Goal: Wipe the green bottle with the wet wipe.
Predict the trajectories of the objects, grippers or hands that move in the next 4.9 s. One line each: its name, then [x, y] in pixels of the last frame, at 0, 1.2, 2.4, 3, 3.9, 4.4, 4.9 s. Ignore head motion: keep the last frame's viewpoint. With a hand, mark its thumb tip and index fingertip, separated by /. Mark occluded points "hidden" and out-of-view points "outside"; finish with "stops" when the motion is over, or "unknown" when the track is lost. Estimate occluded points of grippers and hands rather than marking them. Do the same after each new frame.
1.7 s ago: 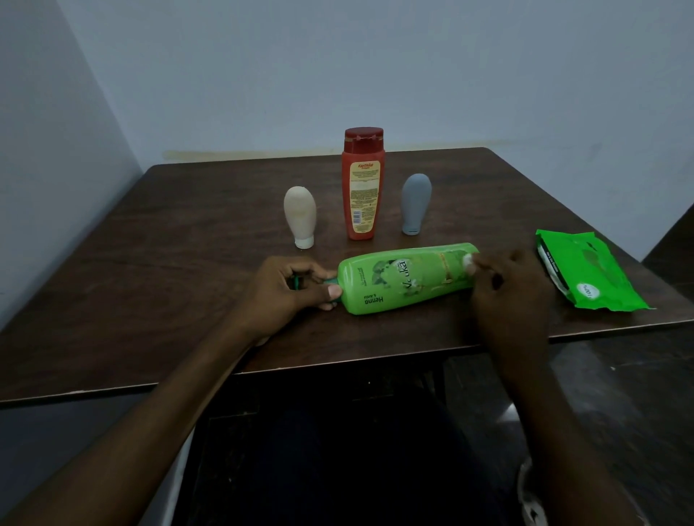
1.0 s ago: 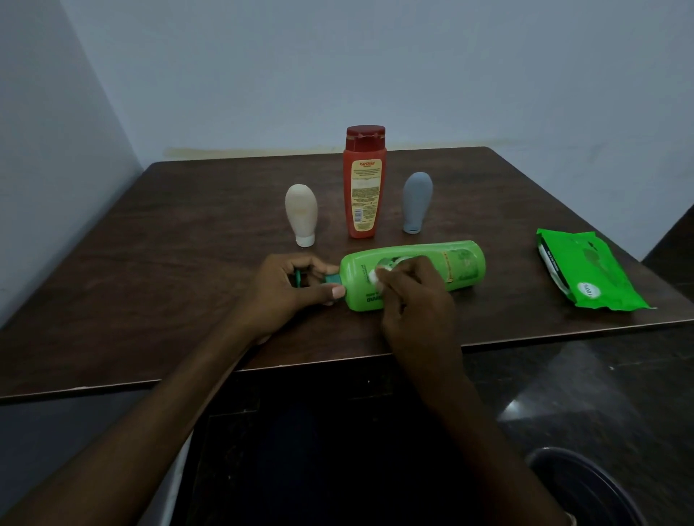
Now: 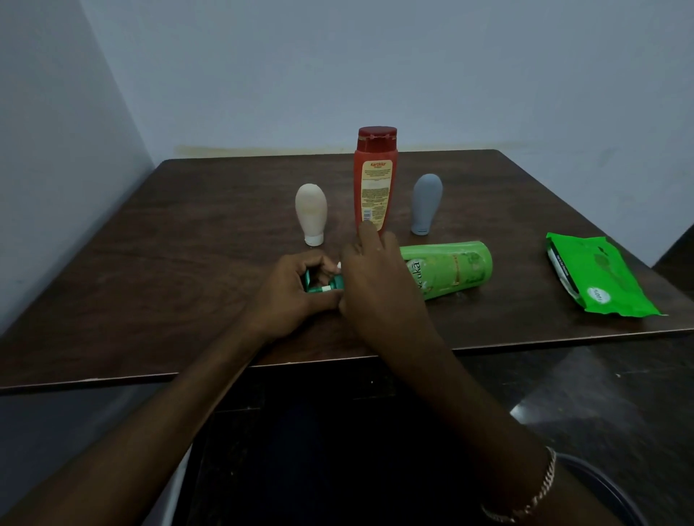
white wet wipe: [339, 266] [353, 256] [366, 277] [366, 263] [449, 243] [370, 252] [471, 251]
left hand: [346, 296]/[340, 285] [351, 297]/[343, 277] [345, 288]/[339, 274] [349, 292]/[343, 278] [350, 296]/[345, 273] [351, 296]/[345, 275] [348, 296]/[343, 270]
right hand: [347, 295]/[352, 266] [358, 285]/[360, 250] [372, 290]/[368, 277] [373, 286]/[369, 256] [461, 249]/[461, 245] [381, 269]/[378, 251] [481, 256]/[474, 251]

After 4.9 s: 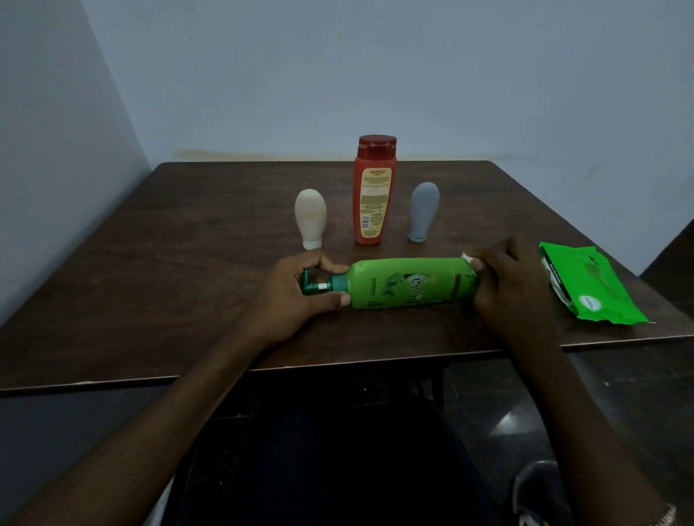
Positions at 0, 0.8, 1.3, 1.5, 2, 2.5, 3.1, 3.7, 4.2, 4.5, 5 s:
green pump bottle: [403, 282] [417, 287] [410, 284] stops
white wet wipe: [467, 258] [375, 285] [416, 287] [396, 286] [385, 283] [487, 271] [463, 275] [431, 285] [398, 296] [466, 276] [368, 298]
left hand: [347, 301]/[342, 275] [358, 307]/[346, 284] [356, 310]/[348, 281] [356, 311]/[345, 287] [353, 309]/[346, 291] [350, 312]/[345, 290] [349, 313]/[340, 290] [348, 313]/[341, 288] [348, 313]/[342, 288] [350, 313]/[342, 289] [359, 313]/[345, 285]
right hand: [478, 263]/[471, 259] [385, 300]/[375, 281] [425, 292]/[416, 276] [403, 290]/[399, 282] [393, 290]/[388, 283] [494, 280]/[492, 273] [473, 285]/[463, 279] [429, 289]/[429, 277] [402, 297]/[400, 296] [468, 273]/[469, 275] [376, 300]/[373, 299]

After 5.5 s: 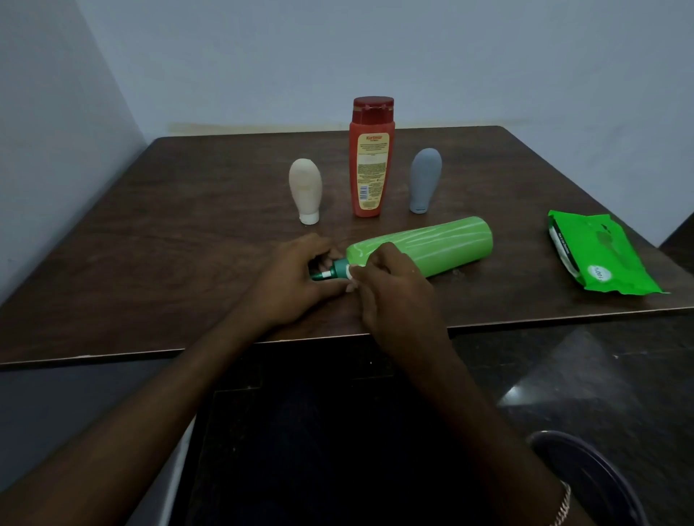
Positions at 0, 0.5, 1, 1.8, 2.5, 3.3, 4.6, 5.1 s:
white wet wipe: [350, 273] [420, 246] [476, 239] [390, 260] [476, 230] [479, 226] [431, 233] [353, 248]
right hand: [362, 282]/[356, 275] [425, 248]/[421, 244] [486, 243]/[481, 241] [402, 272]/[395, 267] [488, 234]/[483, 234] [489, 229]/[485, 226] [439, 234]/[434, 233] [361, 252]/[359, 251]

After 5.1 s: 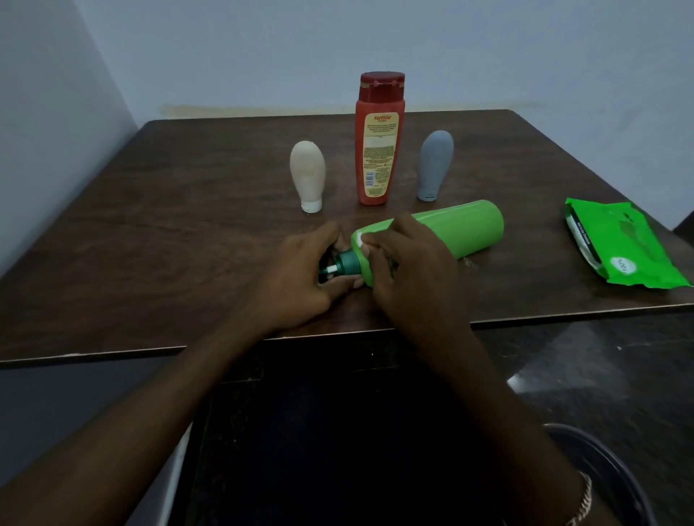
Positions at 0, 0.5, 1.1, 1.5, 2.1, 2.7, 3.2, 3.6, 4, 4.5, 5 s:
white wet wipe: [361, 239] [347, 233] [465, 202] [360, 220] [452, 206] [466, 200] [470, 197] [492, 198] [375, 221] [491, 197] [385, 231]
left hand: [359, 277]/[341, 256] [349, 276]/[342, 260] [355, 270]/[345, 240] [353, 272]/[345, 250] [349, 274]/[345, 246] [353, 271]/[350, 243] [350, 272]/[348, 245] [346, 273]/[349, 248] [358, 277]/[348, 252] stops
right hand: [370, 243]/[367, 242] [355, 235]/[357, 243] [476, 199]/[476, 216] [371, 222]/[366, 222] [464, 207]/[458, 210] [475, 198]/[470, 206] [482, 196]/[477, 203] [508, 193]/[493, 193] [389, 233]/[381, 225] [499, 193]/[499, 198] [392, 246]/[384, 237]

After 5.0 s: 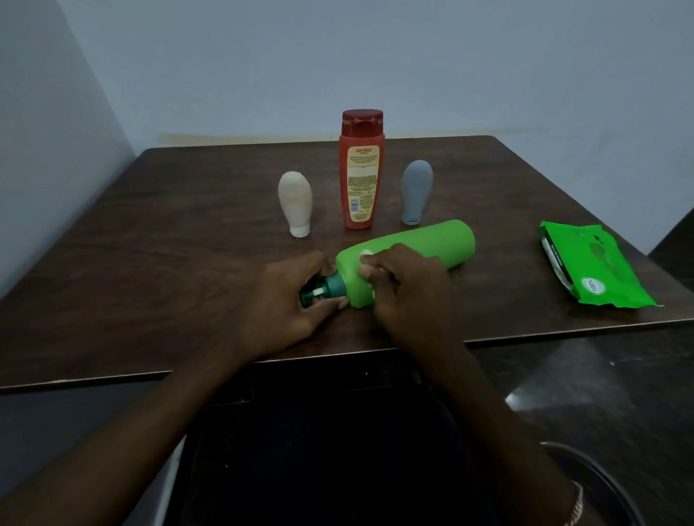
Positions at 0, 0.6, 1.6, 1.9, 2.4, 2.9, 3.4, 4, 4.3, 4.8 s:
green pump bottle: [397, 259] [394, 259] [369, 207] [358, 252] [355, 271] [350, 268] [348, 263] [338, 250] stops
white wet wipe: [365, 256] [465, 231] [411, 273] [484, 245] [428, 253] [422, 256] [427, 239] [434, 270] [490, 205] [495, 255]
left hand: [344, 299]/[331, 279] [342, 291]/[330, 264] [393, 235]/[376, 181] [390, 265]/[384, 205] [374, 299]/[372, 234] [369, 296]/[367, 226] [359, 286]/[358, 219] [352, 268]/[333, 210] stops
right hand: [373, 270]/[365, 262] [473, 228]/[466, 227] [408, 251]/[406, 264] [483, 250]/[485, 223] [436, 254]/[435, 249] [434, 273]/[432, 257] [437, 252]/[422, 258] [442, 270]/[431, 256] [499, 197]/[486, 169] [515, 235]/[500, 237]

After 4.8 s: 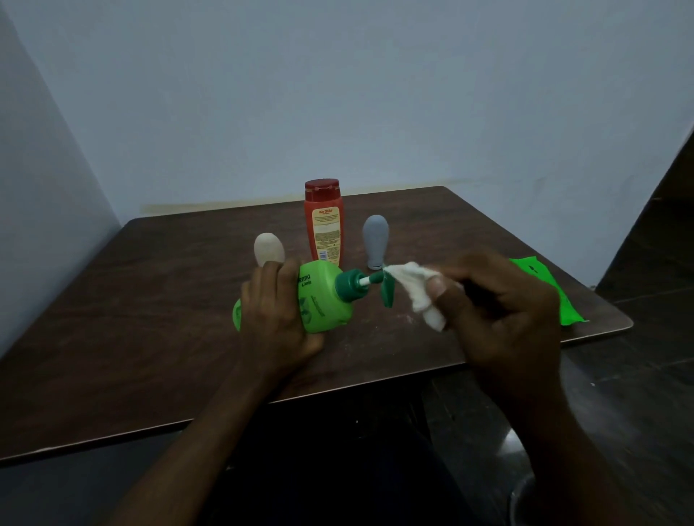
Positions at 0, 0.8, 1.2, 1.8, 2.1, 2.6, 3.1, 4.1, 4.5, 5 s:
green pump bottle: [308, 298] [313, 299] [310, 298] [306, 295] [303, 293] [252, 283] [264, 297] [278, 307] [282, 313] [272, 298]
white wet wipe: [421, 291] [413, 236] [410, 261] [404, 260] [409, 245] [385, 297] [329, 308] [334, 297] [328, 305] [352, 335]
left hand: [324, 313]/[300, 265] [329, 315]/[307, 265] [330, 312]/[305, 263] [322, 307]/[298, 262] [322, 303]/[296, 260] [226, 229]/[245, 251] [234, 252]/[264, 271] [247, 266]/[277, 281] [259, 268]/[289, 283] [251, 261]/[265, 272]
right hand: [432, 275]/[423, 277] [412, 226]/[399, 238] [389, 261]/[394, 256] [390, 266]/[393, 258] [402, 244]/[397, 243] [397, 302]/[389, 283] [336, 316]/[338, 302] [340, 301]/[346, 295] [346, 307]/[332, 287] [356, 316]/[347, 339]

